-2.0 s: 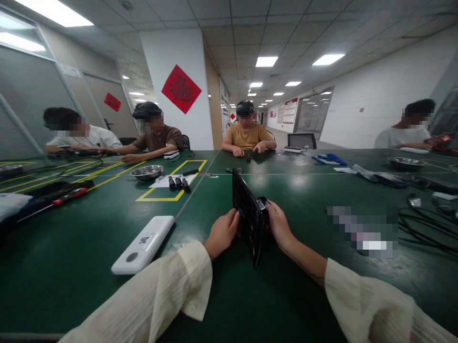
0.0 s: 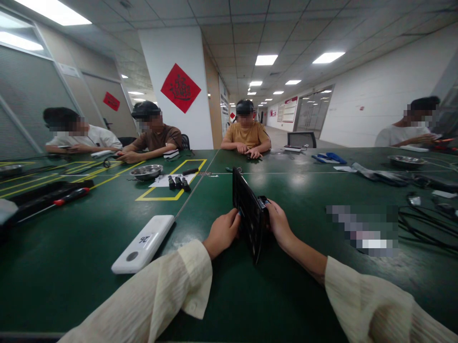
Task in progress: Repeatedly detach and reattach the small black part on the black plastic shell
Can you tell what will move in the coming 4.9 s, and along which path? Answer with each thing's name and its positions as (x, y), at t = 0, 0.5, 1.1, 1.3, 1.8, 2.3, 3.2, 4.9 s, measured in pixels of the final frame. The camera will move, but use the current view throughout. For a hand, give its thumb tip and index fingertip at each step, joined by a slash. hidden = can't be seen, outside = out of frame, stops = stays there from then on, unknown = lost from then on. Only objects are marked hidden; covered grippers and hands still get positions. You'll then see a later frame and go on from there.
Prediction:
black plastic shell: (248, 214) (248, 214) (248, 214) (248, 215) (249, 215) (248, 215) (248, 214) (238, 221)
left hand: (240, 214)/(241, 222) (239, 213)/(239, 220) (239, 213)/(239, 218) (240, 213)/(240, 222) (239, 212)/(238, 216) (239, 213)/(238, 218) (239, 215)/(239, 220) (224, 212)/(226, 213)
right hand: (265, 202)/(260, 200) (265, 202)/(260, 200) (265, 202)/(260, 200) (265, 202)/(260, 200) (265, 202)/(260, 201) (265, 202)/(260, 201) (265, 202)/(260, 200) (252, 208)/(255, 193)

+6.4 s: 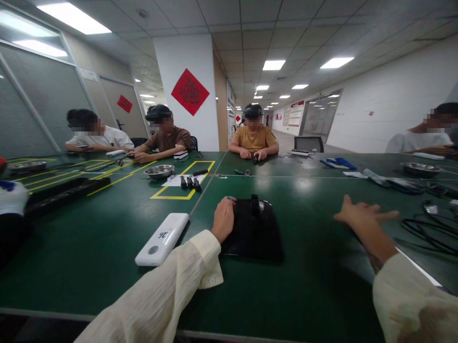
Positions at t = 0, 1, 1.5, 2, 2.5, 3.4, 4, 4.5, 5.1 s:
black plastic shell: (252, 231) (295, 213) (326, 203) (347, 206) (350, 206) stops
small black hinge part: (255, 208) (294, 199) (325, 191) (345, 191) (346, 187) (350, 190) (322, 177) (240, 209) (242, 209)
left hand: (227, 200)/(235, 203) (209, 195)/(216, 199) (212, 197)/(218, 200) (214, 198)/(220, 201) (217, 200)/(222, 203) (217, 201)/(223, 204) (218, 198)/(221, 201) (231, 199)/(231, 200) (236, 204)/(235, 205)

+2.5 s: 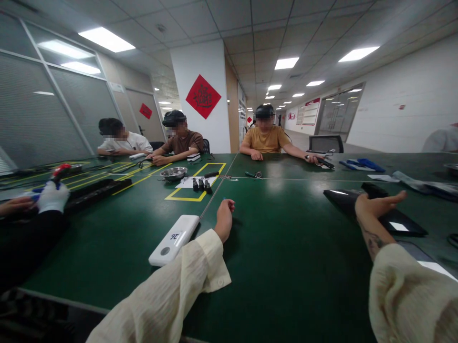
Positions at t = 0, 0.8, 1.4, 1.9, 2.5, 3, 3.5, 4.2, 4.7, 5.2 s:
black plastic shell: (375, 212) (375, 212) (375, 212) (375, 212) (381, 213) (325, 194) (279, 231) (286, 230) stops
small black hinge part: (374, 191) (379, 195) (344, 180) (251, 212) (253, 212) (253, 212) (253, 212) (250, 211) (301, 192) (252, 210)
left hand: (228, 202)/(233, 205) (228, 203)/(234, 206) (229, 200)/(231, 203) (242, 202)/(242, 203) (247, 207)/(245, 208) (246, 204)/(245, 204) (242, 205)/(242, 204) (243, 208)/(244, 207) (242, 206)/(242, 205) (248, 204)/(247, 198)
right hand: (362, 196)/(395, 192) (370, 198)/(383, 196) (345, 186)/(350, 179) (250, 222)/(247, 208) (342, 206)/(367, 201) (295, 199)/(317, 185) (271, 200)/(283, 203) (248, 217)/(246, 203) (296, 190)/(298, 182) (260, 215)/(257, 193)

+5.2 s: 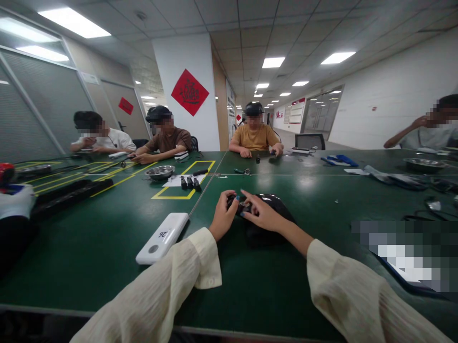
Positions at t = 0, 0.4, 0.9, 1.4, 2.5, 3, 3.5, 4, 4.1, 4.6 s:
small black hinge part: (240, 205) (226, 206) (226, 207) (228, 206) (274, 194) (271, 200) (270, 200) (270, 200) (270, 199) (268, 194)
left hand: (236, 199)/(235, 194) (213, 196)/(215, 195) (213, 196)/(215, 195) (215, 196)/(218, 195) (231, 203)/(236, 201) (232, 202)/(228, 203) (236, 206)/(232, 198) (248, 212)/(253, 215) (250, 212)/(257, 217) (245, 206)/(246, 219)
right hand: (248, 210)/(244, 189) (330, 199)/(330, 194) (303, 188)/(299, 178) (286, 190)/(285, 179) (272, 202)/(274, 187) (269, 208)/(269, 192) (287, 200)/(292, 206) (282, 188)/(279, 190) (268, 195)/(265, 196) (251, 211)/(248, 208)

